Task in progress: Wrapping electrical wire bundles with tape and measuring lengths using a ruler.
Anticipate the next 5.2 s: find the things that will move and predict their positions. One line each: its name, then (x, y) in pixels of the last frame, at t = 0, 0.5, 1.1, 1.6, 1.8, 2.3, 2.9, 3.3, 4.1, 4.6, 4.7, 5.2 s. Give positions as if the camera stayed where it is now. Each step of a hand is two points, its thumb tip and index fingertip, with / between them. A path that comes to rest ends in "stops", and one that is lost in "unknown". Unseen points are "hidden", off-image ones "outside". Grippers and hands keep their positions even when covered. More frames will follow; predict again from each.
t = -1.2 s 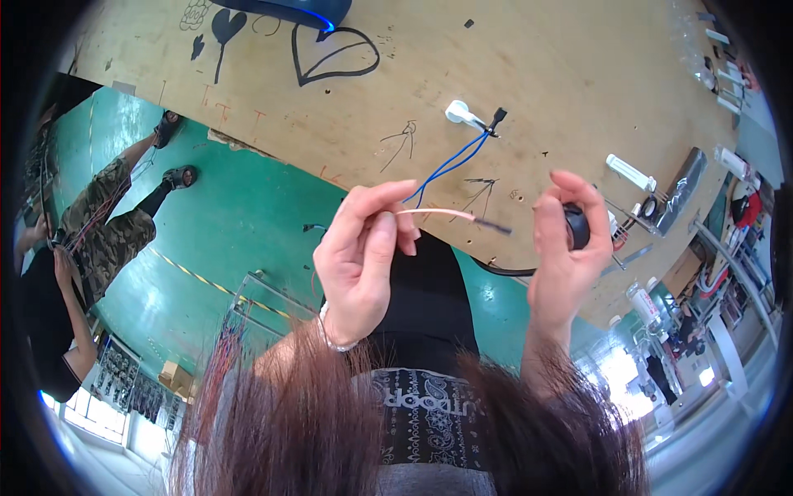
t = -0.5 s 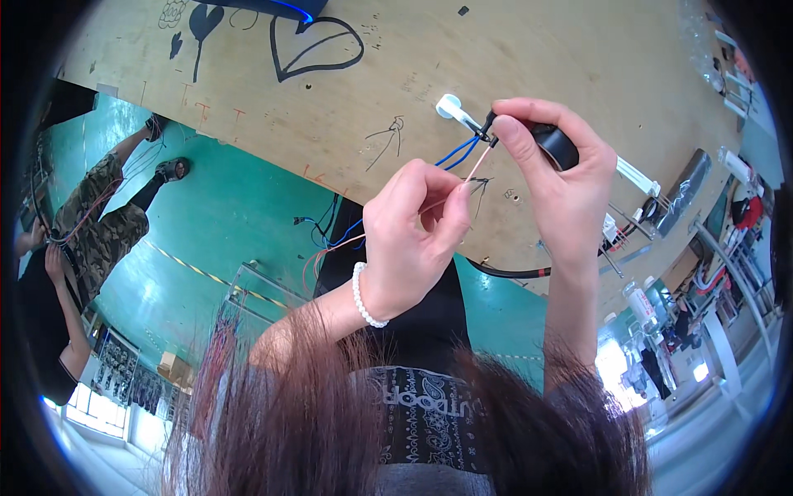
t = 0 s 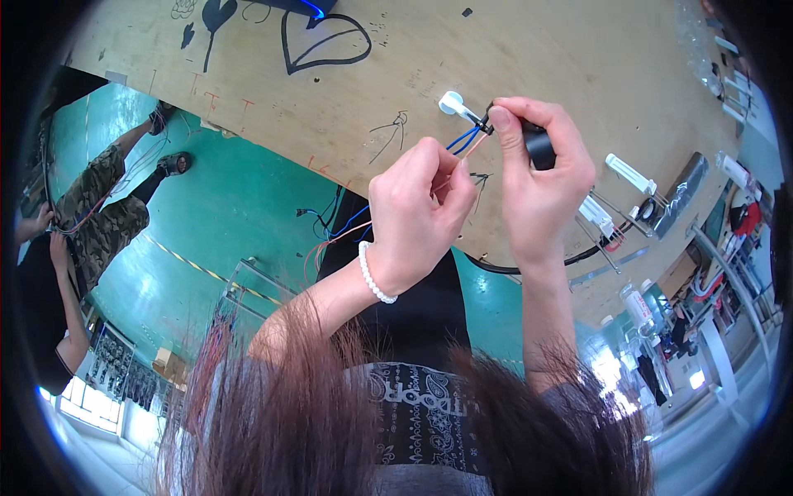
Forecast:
black electrical tape roll: (537, 145) (505, 197) (485, 189) (468, 161) (470, 168) (480, 179) (432, 139) (461, 181) (453, 174) (418, 145) (437, 149) (423, 156)
blue and orange wire bundle: (434, 180) (426, 168) (426, 177) (426, 180) (427, 181) (425, 176) (434, 183) (426, 184) (416, 185) (407, 222) stops
left hand: (460, 166)/(445, 177) (439, 141)/(439, 138) (444, 165)/(431, 169) (438, 161)/(434, 154) (445, 163)/(442, 148) (438, 161)/(431, 150) (432, 162)/(436, 196) (436, 176)/(442, 173) (429, 179)/(433, 187) (397, 233)/(402, 246) (394, 233)/(399, 246) (406, 231)/(409, 246)
right hand: (497, 112)/(504, 107) (508, 187)/(522, 155) (480, 199)/(497, 174) (483, 174)/(471, 160) (481, 185)/(481, 170) (504, 191)/(489, 186) (468, 163)/(452, 119) (461, 192)/(472, 170) (468, 192)/(454, 183) (455, 146)/(420, 124) (466, 156)/(419, 132) (446, 161)/(433, 137)

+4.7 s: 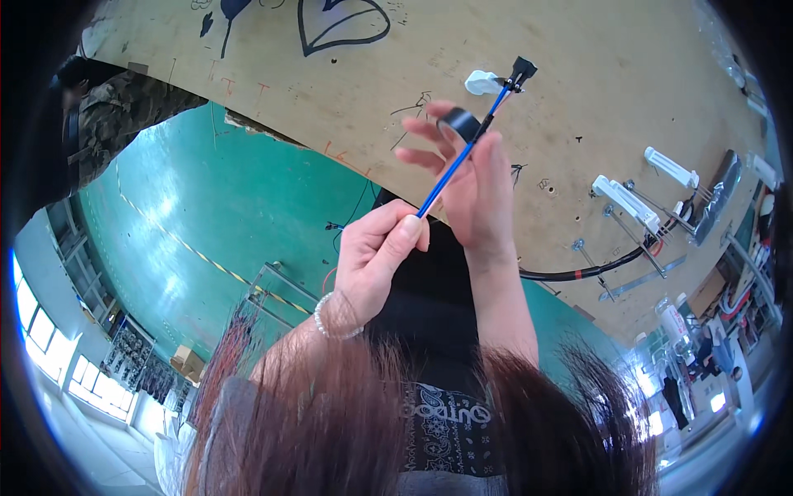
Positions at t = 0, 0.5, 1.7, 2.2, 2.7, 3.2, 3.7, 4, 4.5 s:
black electrical tape roll: (460, 125) (445, 136) (456, 201) (431, 191) (405, 197) (403, 209) (401, 224) (420, 292) (428, 282)
blue and orange wire bundle: (424, 211) (429, 216) (432, 221) (434, 233) (409, 243) (408, 259) (407, 272) (407, 274) (402, 285)
left hand: (411, 222)/(418, 239) (425, 221)/(429, 240) (425, 230)/(428, 239) (421, 242)/(428, 245) (401, 259)/(400, 267) (400, 275)/(400, 281) (398, 281)/(404, 286) (398, 286)/(405, 285) (387, 308)/(391, 311)
right hand: (492, 130)/(440, 109) (470, 138)/(455, 118) (459, 205)/(442, 189) (450, 181)/(428, 165) (433, 197)/(434, 172) (418, 202)/(424, 184) (408, 221)/(425, 198) (408, 293)/(413, 276) (421, 283)/(424, 277)

